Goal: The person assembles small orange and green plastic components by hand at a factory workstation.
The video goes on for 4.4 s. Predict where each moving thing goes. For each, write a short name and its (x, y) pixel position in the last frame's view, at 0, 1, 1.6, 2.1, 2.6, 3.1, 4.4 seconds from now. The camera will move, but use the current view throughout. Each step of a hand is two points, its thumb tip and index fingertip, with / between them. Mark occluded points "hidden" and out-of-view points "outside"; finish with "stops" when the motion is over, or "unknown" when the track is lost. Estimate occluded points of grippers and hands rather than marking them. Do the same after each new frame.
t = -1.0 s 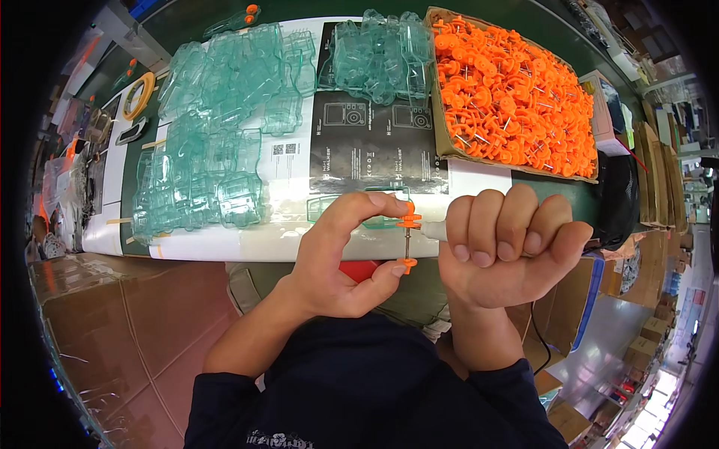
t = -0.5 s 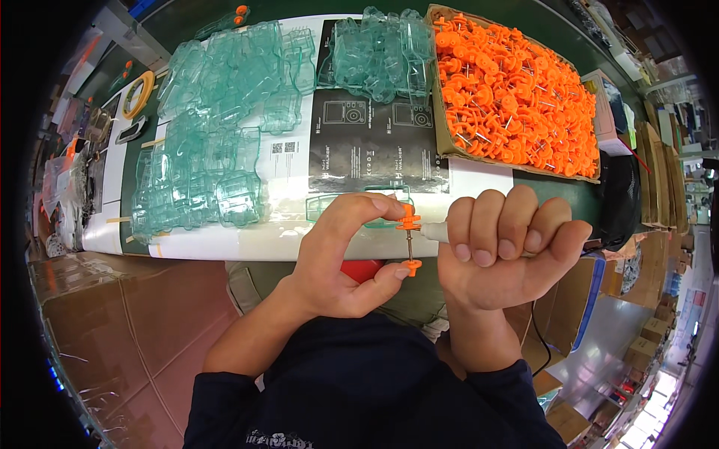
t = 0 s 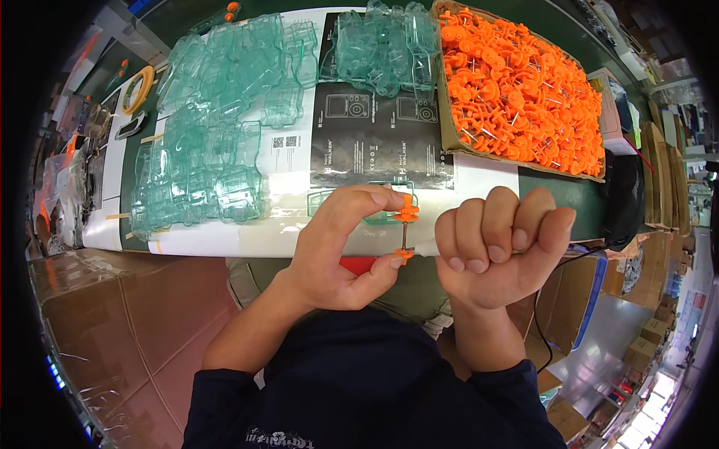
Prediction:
orange wheels on a metal axle: (406, 228) (401, 206) (403, 206) (402, 204) (403, 203) (402, 199) outside
translucent green plastic shell: (373, 216) (389, 208) (390, 208) (398, 205) (398, 205) (392, 205) outside
white applicator tube: (429, 248) (419, 198) hidden hidden hidden hidden (446, 243)
left hand: (390, 260)/(390, 202) (392, 223)/(399, 180) (392, 222)/(397, 181) (396, 223)/(400, 190) (396, 224)/(398, 191) (393, 225)/(399, 193) (224, 105)/(278, 64)
right hand: (574, 208)/(529, 245) (529, 165)/(487, 197) (472, 127)/(455, 170) (516, 189)/(483, 224) (511, 183)/(477, 220) (457, 168)/(449, 206) (520, 189)/(504, 219)

